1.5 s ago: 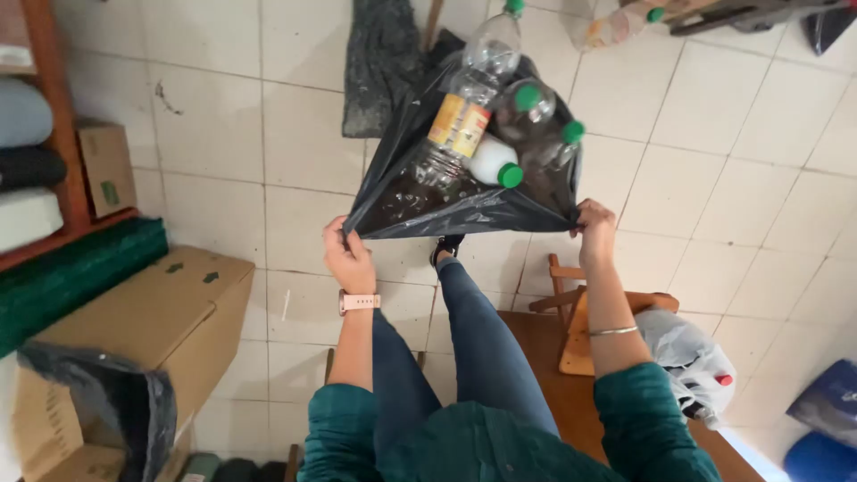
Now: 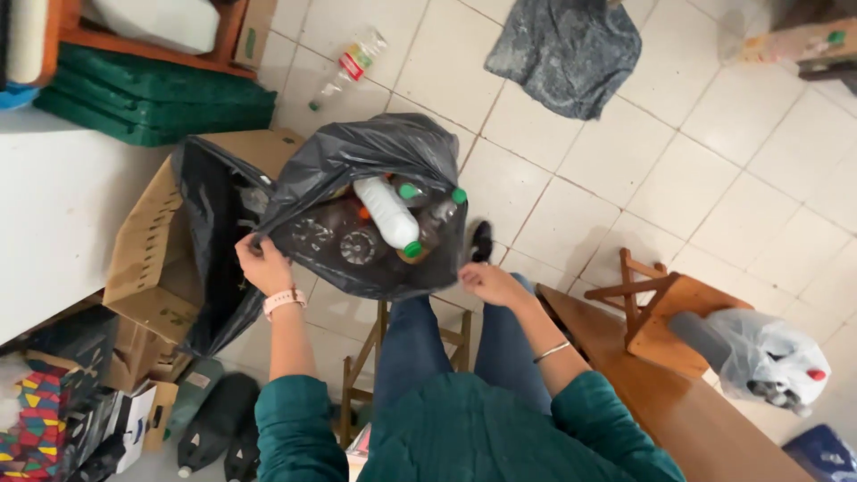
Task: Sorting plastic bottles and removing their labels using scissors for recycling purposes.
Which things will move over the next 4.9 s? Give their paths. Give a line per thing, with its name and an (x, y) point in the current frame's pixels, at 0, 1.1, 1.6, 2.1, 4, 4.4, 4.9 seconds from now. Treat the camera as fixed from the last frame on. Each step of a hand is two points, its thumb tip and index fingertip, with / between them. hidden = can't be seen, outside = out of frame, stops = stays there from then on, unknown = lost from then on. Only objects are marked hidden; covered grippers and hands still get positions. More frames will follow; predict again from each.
black garbage bag of bottles: (368, 208) (341, 137) stops
clear plastic bottle with green cap: (783, 44) (783, 44) (783, 44) (824, 80) (453, 79) (439, 87) (411, 223)
clear plastic bottle with green cap: (351, 67) (351, 67) (351, 67) (351, 67) hidden (354, 49) (312, 173)
red and yellow bottle label: (758, 48) hidden hidden (828, 92) hidden (463, 81) (458, 184)
red and yellow bottle label: (355, 60) (355, 60) (355, 60) (355, 60) hidden (364, 46) (353, 135)
left hand: (262, 236)/(257, 232) (770, 106)/(797, 87) (758, 55)/(790, 46) (804, 74)/(809, 57) (466, 62)/(455, 102) (456, 67)/(441, 104) (442, 243)/(419, 206)
right hand: (463, 288)/(456, 277) (795, 192)/(810, 182) (743, 191)/(737, 191) (784, 169)/(792, 162) (369, 36)/(350, 15) (391, 43)/(375, 50) (351, 56)/(390, 162)

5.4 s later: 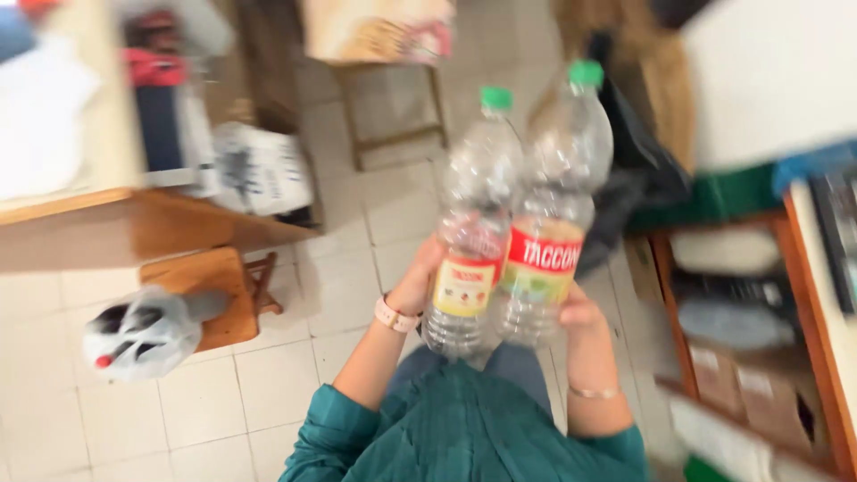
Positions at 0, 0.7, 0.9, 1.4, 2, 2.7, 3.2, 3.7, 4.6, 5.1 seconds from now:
clear plastic bottle with green cap: (471, 228) (214, 134) (75, 105) outside (232, 346) (434, 317) (505, 301) (526, 203) (441, 100) (471, 86)
clear plastic bottle with green cap: (556, 208) (323, 86) outside outside outside hidden hidden hidden hidden hidden
scissors with black and red handles: hidden hidden hidden hidden hidden (211, 70) (355, 176) (410, 111) (368, 159) (426, 186)
red and yellow bottle label: (466, 284) (253, 182) (141, 134) (58, 196) (257, 299) (424, 268) (481, 262) (500, 168) (453, 64) (499, 32)
red and yellow bottle label: (542, 261) (342, 133) (260, 53) outside outside hidden hidden hidden hidden hidden
left hand: (458, 259)/(474, 236) (231, 158)/(223, 139) (93, 131)/(81, 104) (19, 212)/outside (265, 335)/(223, 341) (451, 290)/(431, 307) (512, 280)/(505, 296) (536, 178)/(522, 210) (441, 52)/(472, 114) (502, 30)/(495, 87)
right hand: (546, 333)/(517, 269) (333, 179)/(309, 130) (246, 93)/(215, 30) outside (227, 75)/(202, 57) (210, 87)/(199, 69) (373, 144)/(358, 205) (405, 70)/(413, 124) (392, 141)/(383, 154) (424, 159)/(431, 171)

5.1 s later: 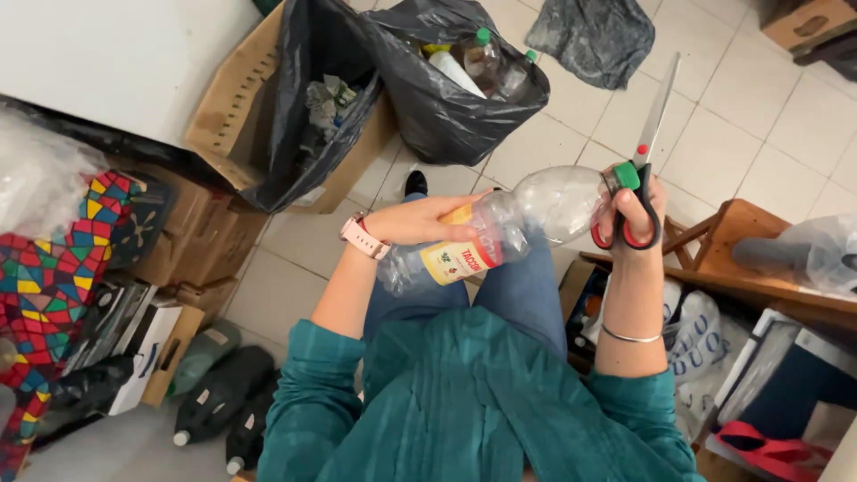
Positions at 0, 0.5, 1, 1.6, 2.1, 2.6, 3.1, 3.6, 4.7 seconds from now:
clear plastic bottle with green cap: (506, 230) (543, 212) (546, 197) (565, 233) (546, 195) (578, 185) (581, 219) (634, 223) outside
scissors with black and red handles: (643, 161) (726, 176) (681, 140) (711, 169) (691, 194) (695, 210) (702, 234) (770, 248) outside
red and yellow bottle label: (459, 252) (502, 234) (490, 201) (508, 233) (490, 216) (408, 186) (324, 126) hidden hidden
left hand: (477, 244)/(491, 207) (527, 234)/(529, 179) (512, 244)/(520, 161) (531, 236)/(521, 208) (462, 176)/(471, 179) (398, 172)/(405, 166) (327, 130)/(303, 103) (579, 241)/(638, 185) outside
right hand: (621, 190)/(606, 180) (683, 165)/(698, 159) (650, 201)/(685, 137) (680, 204)/(667, 204) (678, 198)/(658, 211) (696, 204)/(668, 230) (692, 227)/(676, 239) (725, 249)/(714, 255) outside

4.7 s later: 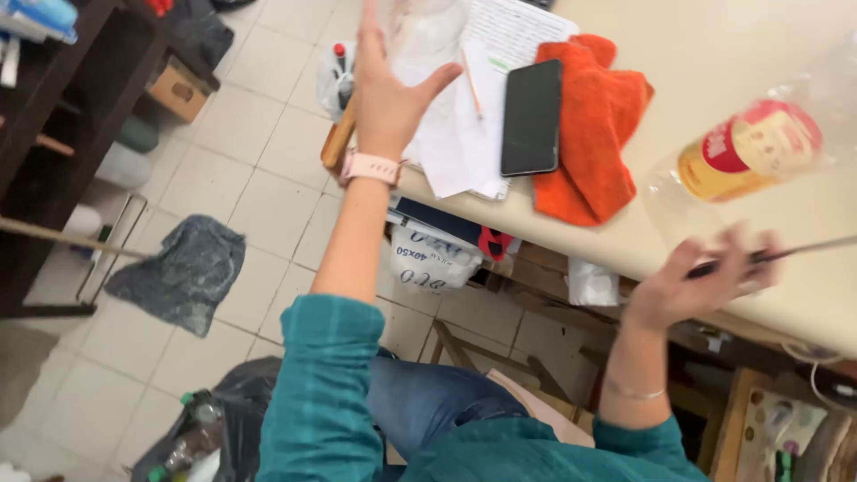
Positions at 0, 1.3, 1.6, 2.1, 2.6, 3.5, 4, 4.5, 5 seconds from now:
clear plastic bottle with green cap: (757, 147) (169, 479) outside outside outside (325, 455) (228, 439) (219, 430) (211, 421)
scissors with black and red handles: (757, 258) (327, 419) outside outside outside (188, 404) (259, 383) (280, 373) (283, 370)
red and yellow bottle label: (730, 158) (224, 475) outside outside outside outside (214, 463) (215, 432) (205, 462)
left hand: (462, 69)/(367, 0) outside outside outside outside outside outside outside outside
right hand: (701, 239)/(741, 223) (372, 449)/(362, 422) outside outside outside (209, 451)/(194, 409) (241, 426)/(244, 388) (269, 408)/(273, 377) (277, 393)/(279, 377)

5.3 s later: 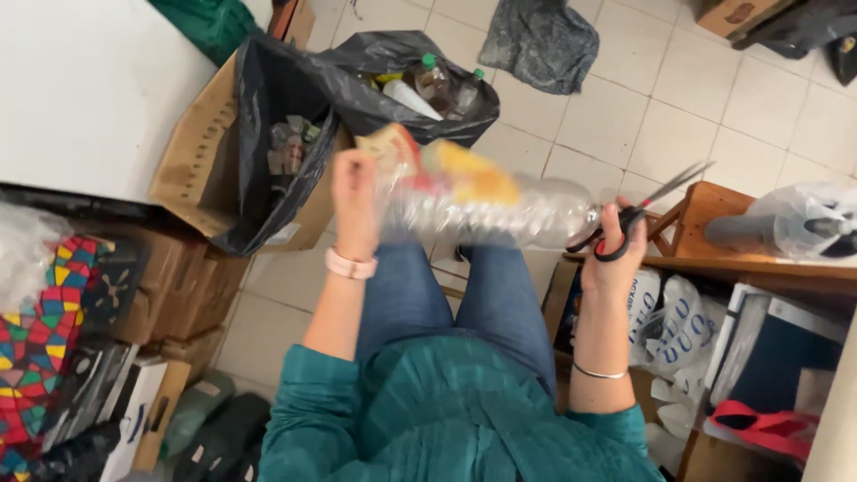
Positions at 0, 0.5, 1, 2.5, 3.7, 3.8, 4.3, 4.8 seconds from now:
clear plastic bottle with green cap: (489, 212) (544, 174) (563, 181) (602, 172) outside outside outside hidden
clear plastic bottle with green cap: (467, 96) (467, 96) (467, 96) (449, 63) (714, 205) (734, 260) (771, 309) (601, 187)
scissors with black and red handles: (639, 209) (669, 213) (694, 217) (692, 240) outside outside outside (622, 237)
red and yellow bottle label: (435, 167) (212, 168) (211, 131) hidden hidden hidden hidden hidden
red and yellow bottle label: hidden hidden hidden (473, 68) (730, 196) (755, 255) (790, 308) (611, 167)
left hand: (365, 156)/(368, 163) (156, 185)/(160, 187) (196, 140)/(204, 144) (425, 69)/(419, 42) (576, 241)/(585, 218) (591, 269)/(604, 250) (605, 310)/(626, 279) (555, 262)/(553, 159)
right hand: (608, 204)/(620, 201) (641, 190)/(669, 193) (653, 205)/(683, 211) (641, 220)/(688, 230) outside outside outside (573, 250)/(624, 217)

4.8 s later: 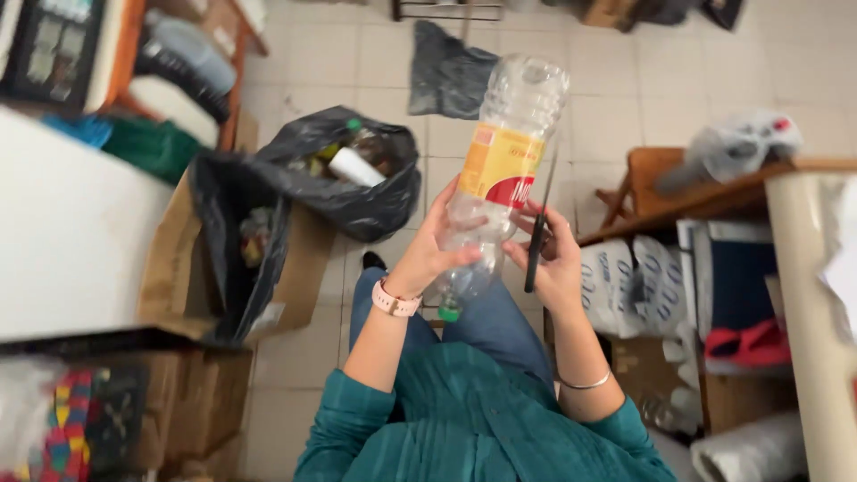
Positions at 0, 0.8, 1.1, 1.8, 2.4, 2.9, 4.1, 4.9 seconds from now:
clear plastic bottle with green cap: (498, 185) (407, 210) (402, 217) (412, 220) (378, 207) (395, 190) (450, 163) (496, 138)
scissors with black and red handles: (541, 221) (467, 273) (454, 263) (487, 222) (465, 261) (469, 258) (506, 262) (529, 187)
red and yellow bottle label: (501, 166) (402, 190) (396, 195) (407, 207) (369, 198) (336, 202) (332, 239) (255, 238)
left hand: (484, 260)/(456, 175) (396, 251)/(400, 206) (389, 247)/(405, 215) (418, 262)/(397, 206) (386, 238)/(358, 210) (334, 207)/(340, 199) (340, 237)/(354, 239) (257, 217)/(225, 216)
right hand: (505, 245)/(536, 203) (445, 323)/(456, 275) (437, 321)/(445, 267) (458, 273)/(469, 235) (437, 313)/(450, 261) (445, 309)/(456, 261) (510, 262)/(489, 258) (514, 190)/(515, 183)

